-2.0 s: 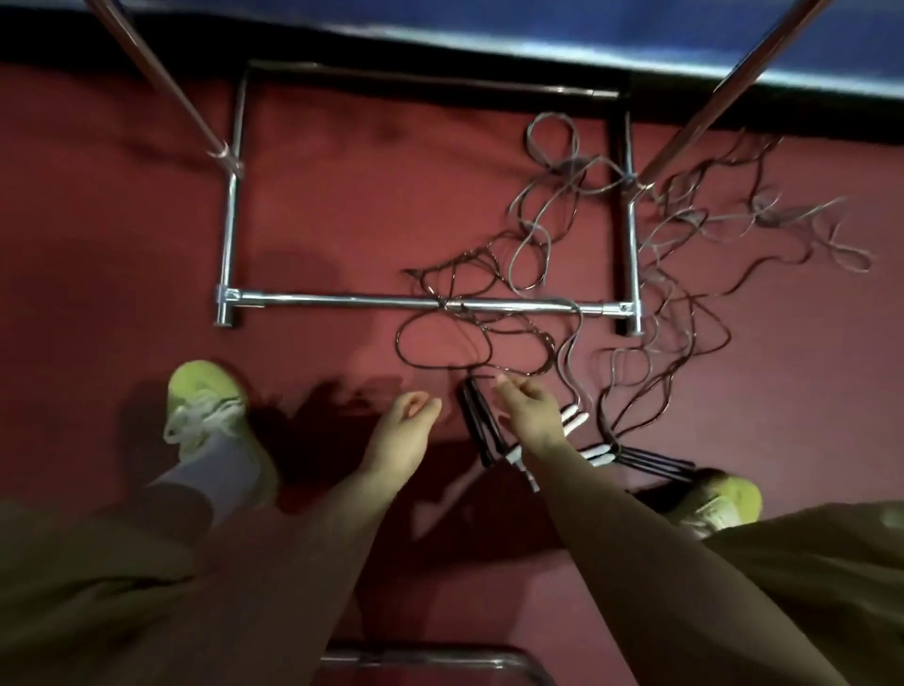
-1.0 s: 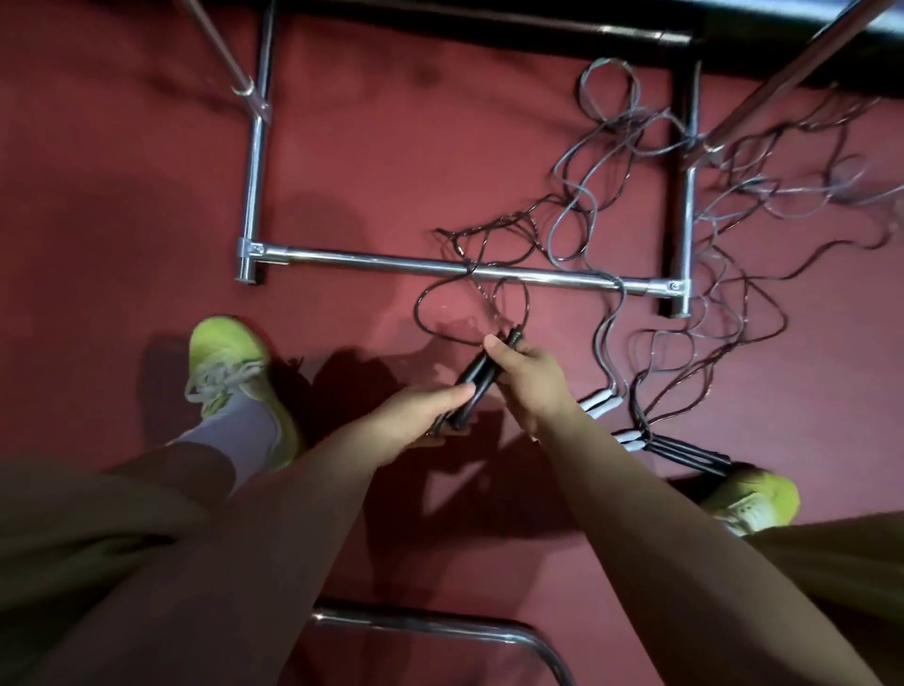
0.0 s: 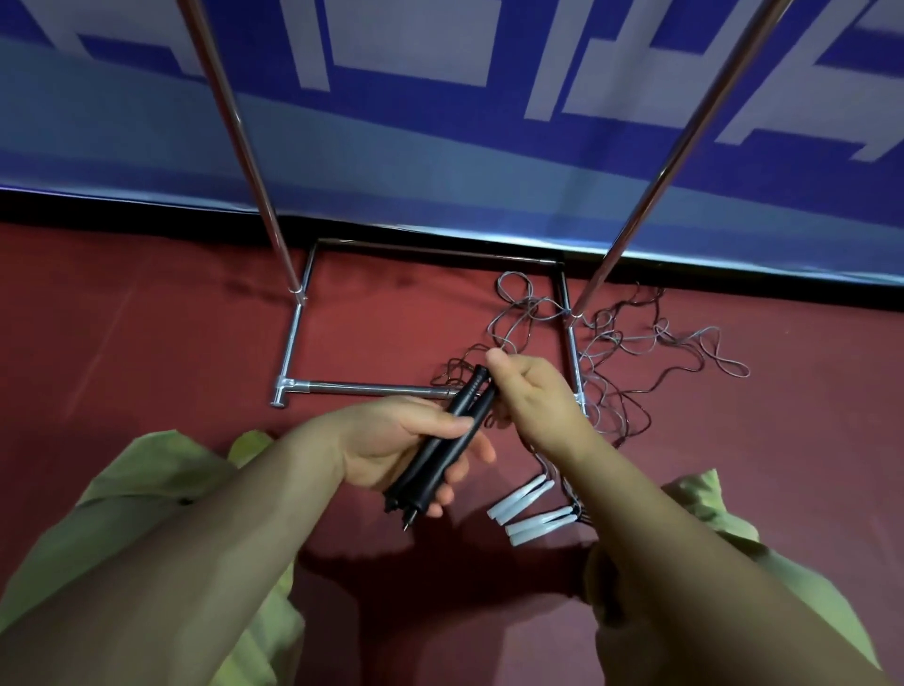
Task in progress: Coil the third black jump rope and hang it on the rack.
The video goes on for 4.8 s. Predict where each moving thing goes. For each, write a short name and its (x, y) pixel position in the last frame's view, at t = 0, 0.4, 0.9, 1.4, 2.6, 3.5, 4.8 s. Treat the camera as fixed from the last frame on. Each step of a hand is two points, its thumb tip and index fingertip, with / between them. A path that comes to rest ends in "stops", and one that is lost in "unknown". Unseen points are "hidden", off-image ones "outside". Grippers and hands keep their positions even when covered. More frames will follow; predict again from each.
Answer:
black jump rope: (445, 438) (480, 440) (440, 373) (473, 417) (457, 383) (437, 412) (484, 427)
left hand: (484, 439)/(489, 462) (527, 427)/(518, 430) (475, 342)/(501, 335) (500, 444)/(513, 444) (488, 353)/(491, 375) (474, 366)/(478, 410) (509, 419)/(503, 447)
right hand: (484, 349)/(494, 407) (536, 335)/(517, 393) (495, 340)/(509, 405) (493, 387)/(497, 375) (508, 327)/(513, 373) (477, 368)/(510, 394) (498, 378)/(511, 380)

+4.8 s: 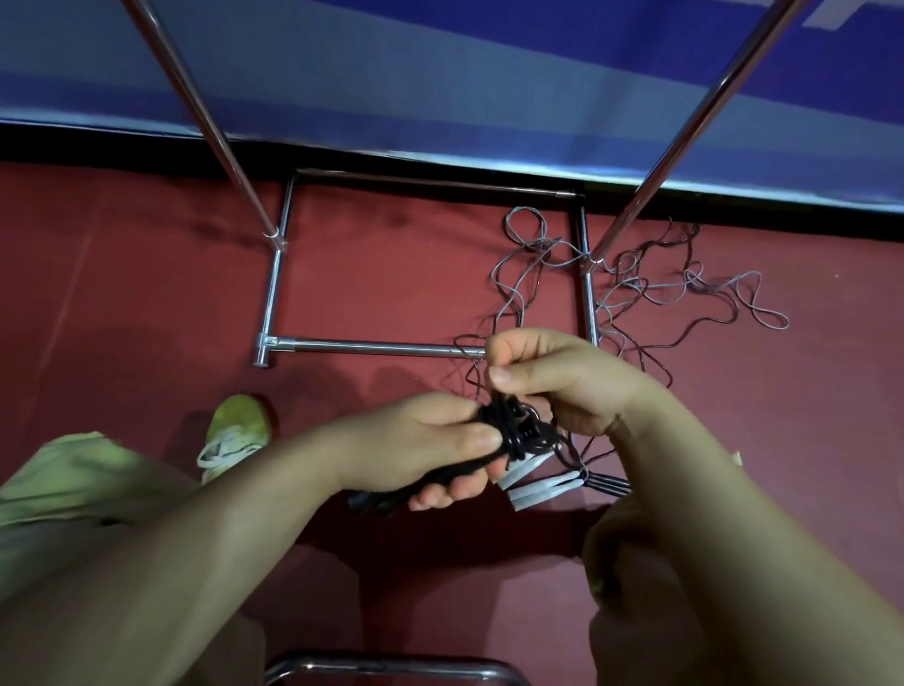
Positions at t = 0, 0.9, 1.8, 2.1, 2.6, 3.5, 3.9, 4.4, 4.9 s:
black jump rope: (473, 446) (464, 341) (476, 369) (473, 363) (472, 368) (472, 365) (470, 357) (479, 367) (480, 373)
left hand: (505, 440)/(497, 473) (447, 325)/(480, 390) (463, 328)/(504, 421) (475, 354)/(477, 407) (481, 384)/(435, 382) (461, 339)/(469, 408) (450, 344)/(444, 401) (490, 381)/(459, 398) (482, 357)/(486, 434)
right hand: (490, 396)/(509, 388) (525, 301)/(511, 329) (509, 318)/(507, 350) (499, 325)/(491, 352) (479, 321)/(488, 368) (488, 330)/(473, 348) (480, 332)/(488, 391) (490, 323)/(515, 362) (500, 328)/(499, 366)

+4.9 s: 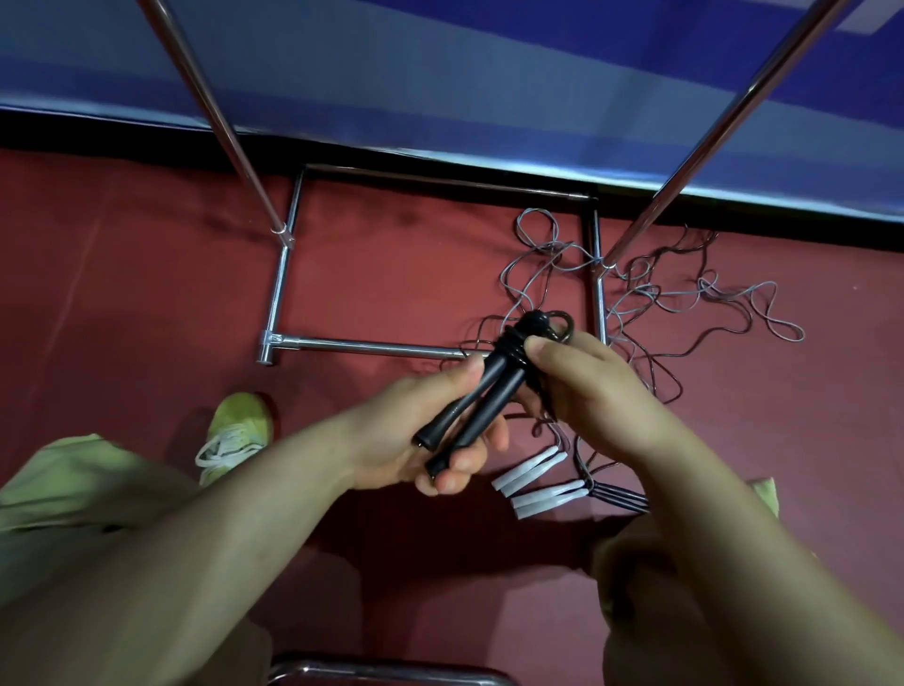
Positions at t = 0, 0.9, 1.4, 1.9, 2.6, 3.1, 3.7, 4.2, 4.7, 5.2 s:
black jump rope: (492, 388) (476, 350) (498, 371) (487, 368) (482, 336) (484, 345) (504, 363) (489, 357) (489, 346) (499, 366)
left hand: (495, 371)/(495, 450) (488, 369)/(433, 397) (496, 351)/(512, 408) (474, 343)/(482, 432) (463, 335)/(464, 382) (493, 366)/(469, 361) (482, 334)/(516, 428) (465, 345)/(468, 418) (461, 351)/(449, 380) (515, 397)/(474, 422)
right hand: (515, 342)/(511, 379) (515, 316)/(501, 394) (522, 339)/(550, 378) (517, 331)/(534, 386) (513, 319)/(494, 382) (495, 315)/(506, 360) (531, 336)/(549, 358) (499, 345)/(502, 400) (513, 321)/(474, 393) (500, 348)/(492, 381)

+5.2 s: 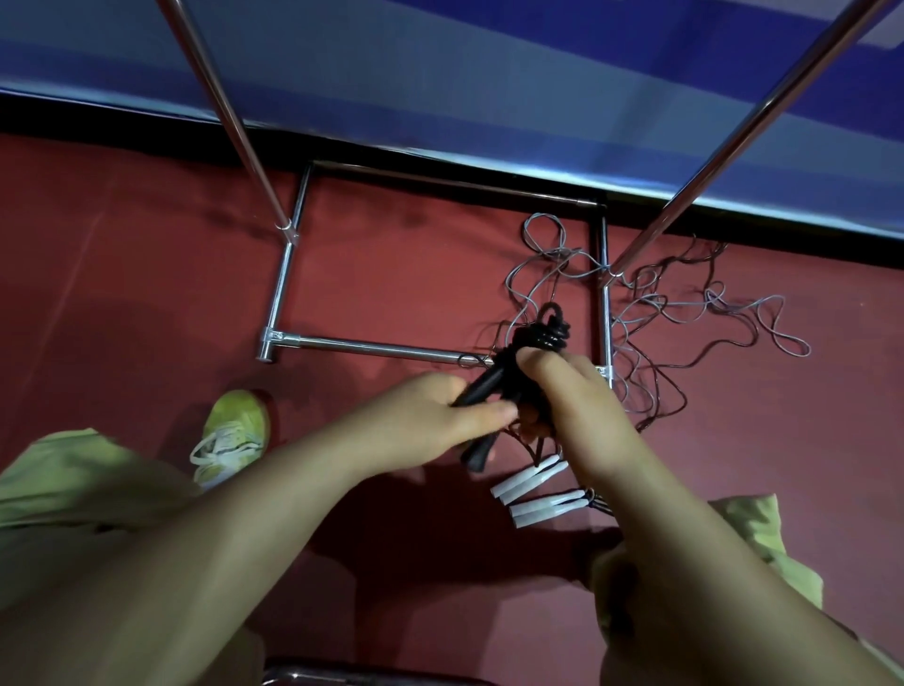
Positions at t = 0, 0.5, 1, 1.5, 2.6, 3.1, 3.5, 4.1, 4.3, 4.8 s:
black jump rope: (508, 375) (516, 369) (507, 365) (504, 338) (509, 362) (507, 352) (512, 367) (528, 371) (520, 367) (510, 361)
left hand: (525, 408)/(480, 431) (480, 343)/(509, 441) (483, 348)/(492, 429) (482, 343)/(465, 389) (483, 344)/(496, 425) (477, 351)/(461, 403) (503, 406)/(464, 405) (498, 365)/(525, 465) (498, 358)/(508, 437) (482, 367)/(466, 426)
right hand: (511, 356)/(501, 390) (550, 329)/(523, 394) (524, 343)/(526, 412) (549, 308)/(496, 395) (534, 329)/(524, 400) (542, 330)/(504, 411) (509, 342)/(522, 391) (550, 344)/(548, 375) (533, 328)/(536, 396) (523, 343)/(495, 411)

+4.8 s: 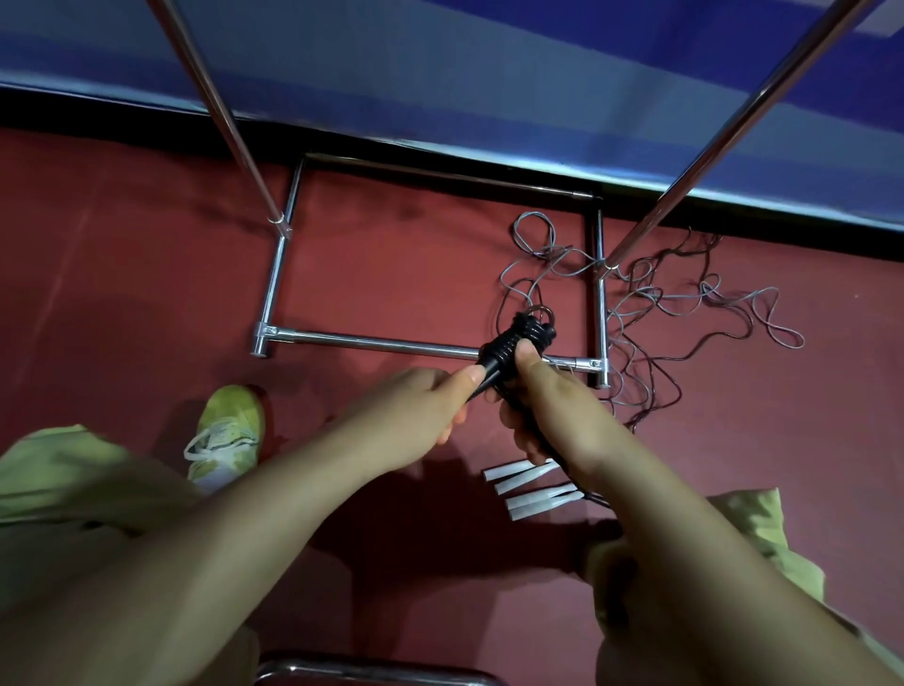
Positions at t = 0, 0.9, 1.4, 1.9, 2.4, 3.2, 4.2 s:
black jump rope: (503, 354) (530, 359) (505, 345) (508, 347) (537, 355) (497, 346) (521, 353)
left hand: (475, 360)/(459, 420) (482, 350)/(541, 450) (463, 341)/(486, 408) (461, 354)/(452, 387) (482, 354)/(521, 444) (467, 342)/(474, 413) (480, 344)/(524, 444)
right hand: (516, 336)/(488, 404) (546, 347)/(532, 385) (527, 323)/(516, 413) (516, 318)/(479, 394) (537, 359)/(541, 380) (503, 345)/(516, 418) (531, 336)/(511, 388)

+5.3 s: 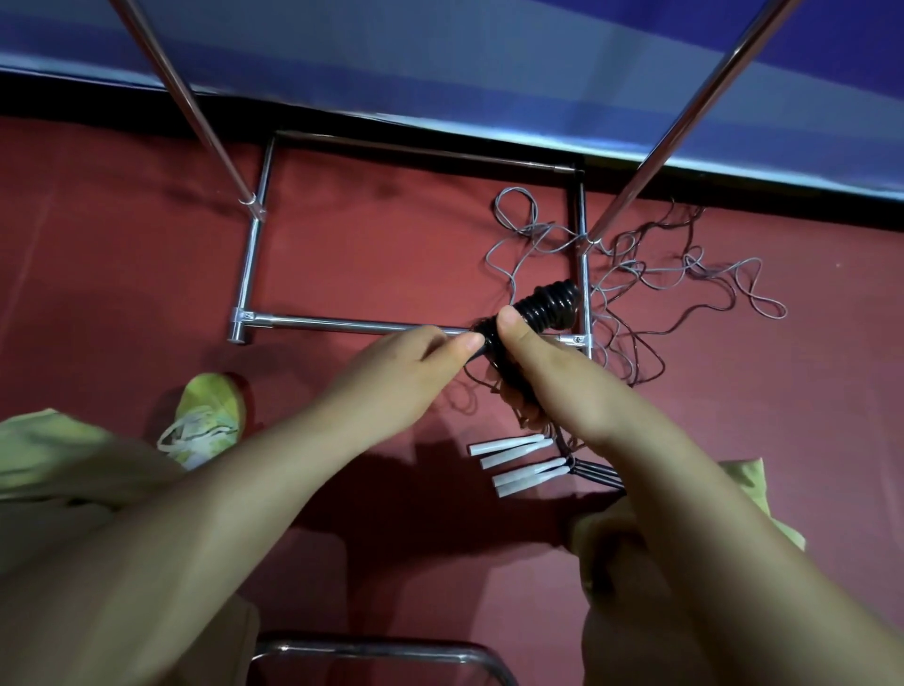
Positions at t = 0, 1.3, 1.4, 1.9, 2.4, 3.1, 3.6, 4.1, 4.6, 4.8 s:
black jump rope: (517, 322) (482, 339) (475, 335) (492, 337) (520, 331) (490, 322) (497, 329) (493, 330) (475, 327) (478, 328)
left hand: (484, 331)/(446, 376) (471, 341)/(504, 402) (468, 339)/(487, 399) (476, 362)/(475, 393) (481, 336)/(529, 418) (452, 333)/(455, 370) (470, 361)/(467, 310) (442, 294)/(509, 416) (445, 311)/(456, 393) (448, 323)/(434, 391)
right hand: (494, 304)/(490, 375) (491, 317)/(497, 401) (486, 315)/(519, 393) (493, 302)/(484, 389) (515, 324)/(489, 348) (491, 322)/(508, 402) (483, 308)/(479, 364) (485, 330)/(499, 376) (477, 329)/(501, 399) (479, 325)/(473, 396)

